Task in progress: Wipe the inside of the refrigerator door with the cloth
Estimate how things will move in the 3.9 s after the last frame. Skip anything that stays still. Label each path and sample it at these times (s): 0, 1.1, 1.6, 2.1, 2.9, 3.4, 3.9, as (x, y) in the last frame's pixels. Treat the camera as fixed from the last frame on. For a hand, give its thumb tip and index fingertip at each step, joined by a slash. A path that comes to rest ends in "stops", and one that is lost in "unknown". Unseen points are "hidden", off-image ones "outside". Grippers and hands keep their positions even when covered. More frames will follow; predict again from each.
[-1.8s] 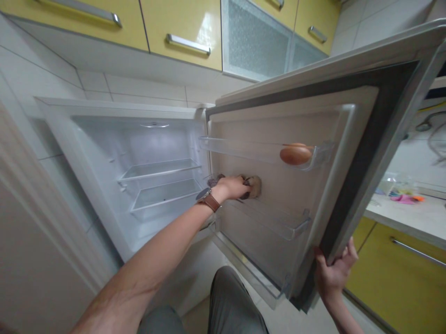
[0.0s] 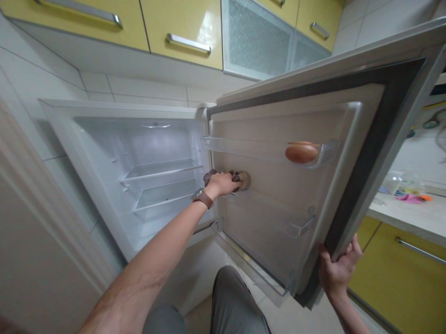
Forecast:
left hand: (242, 182)/(231, 183) (243, 185)/(231, 184) (243, 184)/(231, 185) (243, 188)/(232, 185) (242, 187)/(237, 180) (233, 173)/(229, 179) unknown

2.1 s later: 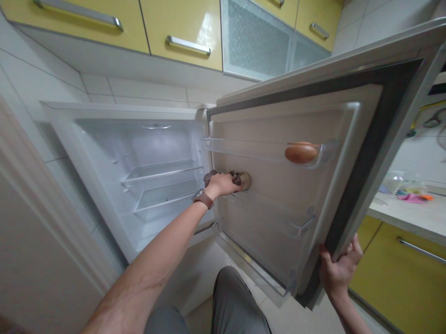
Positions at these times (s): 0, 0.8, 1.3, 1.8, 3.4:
left hand: (243, 188)/(232, 186) (243, 188)/(238, 180) (233, 173)/(229, 179) unknown

